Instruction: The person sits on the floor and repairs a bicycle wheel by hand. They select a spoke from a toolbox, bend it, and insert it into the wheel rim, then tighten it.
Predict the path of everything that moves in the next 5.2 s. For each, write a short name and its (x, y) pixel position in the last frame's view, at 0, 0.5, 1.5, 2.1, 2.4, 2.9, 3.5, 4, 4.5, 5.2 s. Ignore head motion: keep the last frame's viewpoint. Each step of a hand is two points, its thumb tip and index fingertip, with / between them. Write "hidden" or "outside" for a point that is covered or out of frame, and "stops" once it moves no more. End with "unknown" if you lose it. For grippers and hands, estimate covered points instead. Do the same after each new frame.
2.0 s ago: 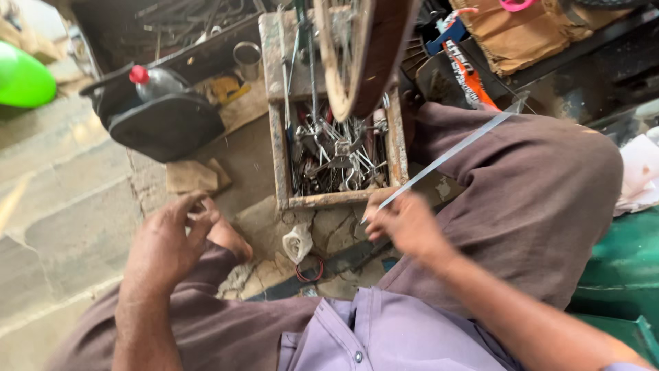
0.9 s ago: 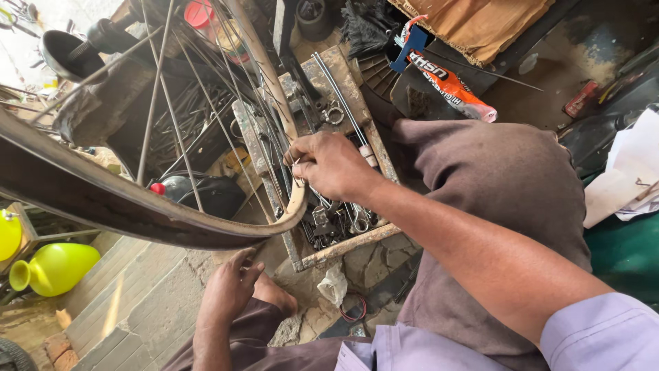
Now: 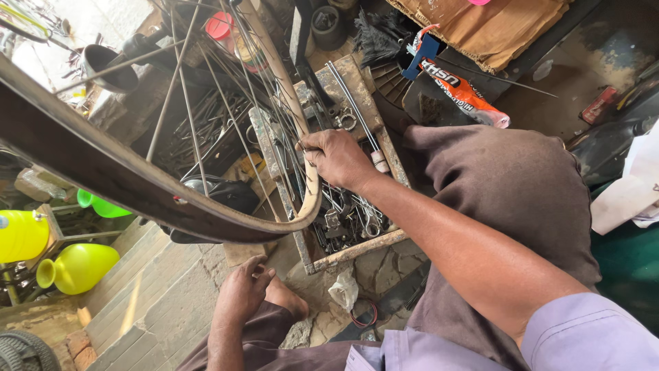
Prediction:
thin metal bicycle spoke: (276, 98) (271, 161) (262, 265) (189, 248) (187, 248) (195, 265) (127, 315) (155, 313) (149, 315) (151, 310)
left hand: (272, 272)/(263, 257) (273, 270)/(263, 257) (290, 268)/(298, 272) (209, 242)/(210, 231) (212, 236)/(216, 226) (206, 256)/(210, 246) (121, 312)/(133, 294) (152, 313)/(163, 297) (139, 320)/(141, 296) (142, 321)/(137, 296)
right hand: (306, 157)/(300, 147) (326, 153)/(321, 142) (337, 302)/(323, 294) (361, 114)/(354, 104) (352, 111)/(346, 105) (361, 88)/(364, 91) (403, 258)/(399, 248) (254, 288)/(247, 275) (251, 294)/(246, 277) (252, 299)/(242, 292)

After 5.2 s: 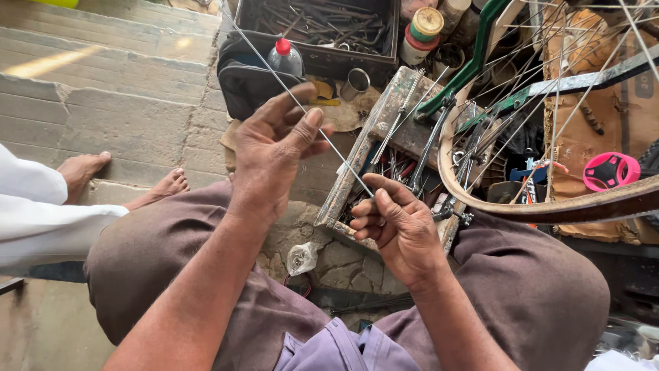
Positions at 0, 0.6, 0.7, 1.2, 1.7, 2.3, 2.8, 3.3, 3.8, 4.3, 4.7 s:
thin metal bicycle spoke: (305, 111) (297, 103) (300, 103) (310, 113) (312, 136) (300, 142) (293, 143) (300, 159) (295, 149) (317, 145) (298, 154)
left hand: (314, 115)/(309, 89) (309, 112)/(310, 102) (311, 111)/(313, 105) (314, 113)/(320, 116) (204, 62)/(223, 67) (199, 64)/(216, 67) (187, 60)/(209, 65) (193, 68)/(209, 73) (190, 63)/(204, 72) (215, 70)/(229, 74) (189, 62)/(208, 63)
right hand: (388, 194)/(369, 180) (371, 201)/(363, 204) (383, 190)/(376, 215) (383, 200)/(375, 218) (392, 197)/(403, 196) (383, 211)/(384, 214) (381, 214)/(379, 224) (383, 220)/(386, 231) (384, 210)/(388, 216) (395, 210)/(408, 211) (382, 211)/(375, 227)

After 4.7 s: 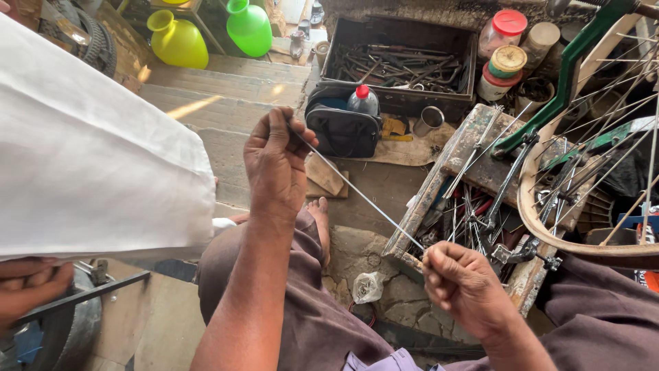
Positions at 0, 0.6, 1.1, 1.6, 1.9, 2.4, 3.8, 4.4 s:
thin metal bicycle spoke: (356, 190) (347, 185) (342, 185) (339, 184) (338, 183) (328, 215) (348, 198) (345, 201)
left hand: (274, 113)/(287, 113) (267, 117)/(283, 117) (265, 110)/(277, 114) (258, 110)/(273, 110) (258, 106)/(278, 109) (256, 113)/(275, 112) (272, 114)/(288, 120) (267, 114)/(288, 118)
right hand: (437, 251)/(430, 266) (437, 255)/(425, 274) (415, 262)/(423, 253) (428, 255)/(422, 270) (422, 264)/(420, 272) (389, 312)/(375, 336) (408, 276)/(401, 279) (415, 288)/(399, 312)

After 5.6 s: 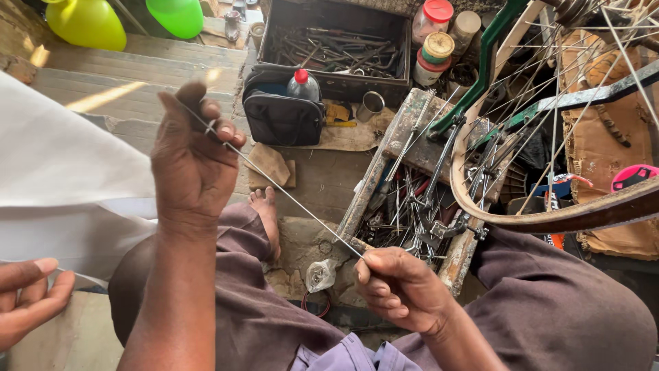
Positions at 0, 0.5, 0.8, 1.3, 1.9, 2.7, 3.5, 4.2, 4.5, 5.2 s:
thin metal bicycle spoke: (272, 181) (275, 179) (281, 183) (302, 161) (310, 138) (337, 145) (335, 182) (346, 211) (362, 212) (514, 238)
left hand: (162, 105)/(197, 94) (175, 100)/(204, 94) (193, 101)/(213, 102) (286, 130)/(293, 130) (330, 158)/(329, 157) (355, 185)/(351, 182) (307, 132)/(322, 142) (338, 156)/(347, 170) (342, 137)/(346, 118) (373, 243)/(333, 162)
right hand: (374, 257)/(367, 278) (364, 257)/(351, 275) (358, 258)/(347, 262) (369, 239)/(354, 244) (368, 239)/(351, 244) (361, 230)/(347, 238) (364, 231)/(363, 264) (358, 237)/(360, 280) (375, 232)/(369, 274) outside

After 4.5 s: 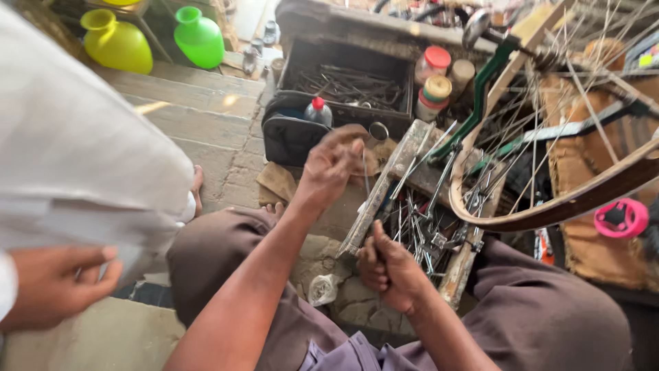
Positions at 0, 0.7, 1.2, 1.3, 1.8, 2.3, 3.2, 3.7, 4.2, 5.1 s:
thin metal bicycle spoke: (371, 211) (501, 242) (591, 263) (606, 263) (588, 274) (561, 300) hidden hidden hidden (598, 256)
left hand: (360, 144)/(362, 132) (389, 193)/(363, 142) (271, 171)/(284, 183) (258, 160)/(279, 179) (363, 165)/(386, 185) (415, 158)/(428, 179) (166, 223)/(157, 222) (156, 234)/(149, 235) (167, 220)/(157, 217) (371, 213)/(355, 194)
right hand: (381, 229)/(376, 264) (620, 329)/(582, 358) (602, 272)/(575, 290) (608, 270)/(582, 277) (595, 279)/(568, 273) (573, 293)/(553, 299) (618, 253)/(603, 245) unknown

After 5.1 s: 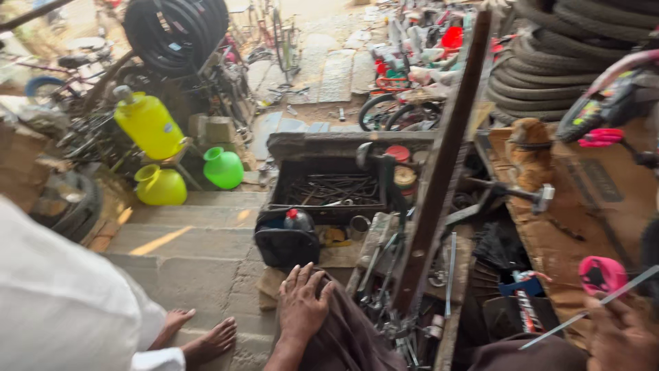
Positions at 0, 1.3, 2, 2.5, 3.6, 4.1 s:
thin metal bicycle spoke: (591, 308) (311, 212) (593, 332) (610, 287) (609, 211) (485, 289)
left hand: (331, 289)/(320, 273) (309, 285)/(290, 273) (307, 278)/(286, 277) (300, 271)/(284, 269) (283, 278)/(281, 274) (322, 303)/(313, 283)
right hand: (586, 299)/(590, 297) (514, 248)/(515, 250) (599, 303)/(602, 303) (607, 286)/(618, 285) (631, 208)/(634, 204) (473, 264)/(464, 255)

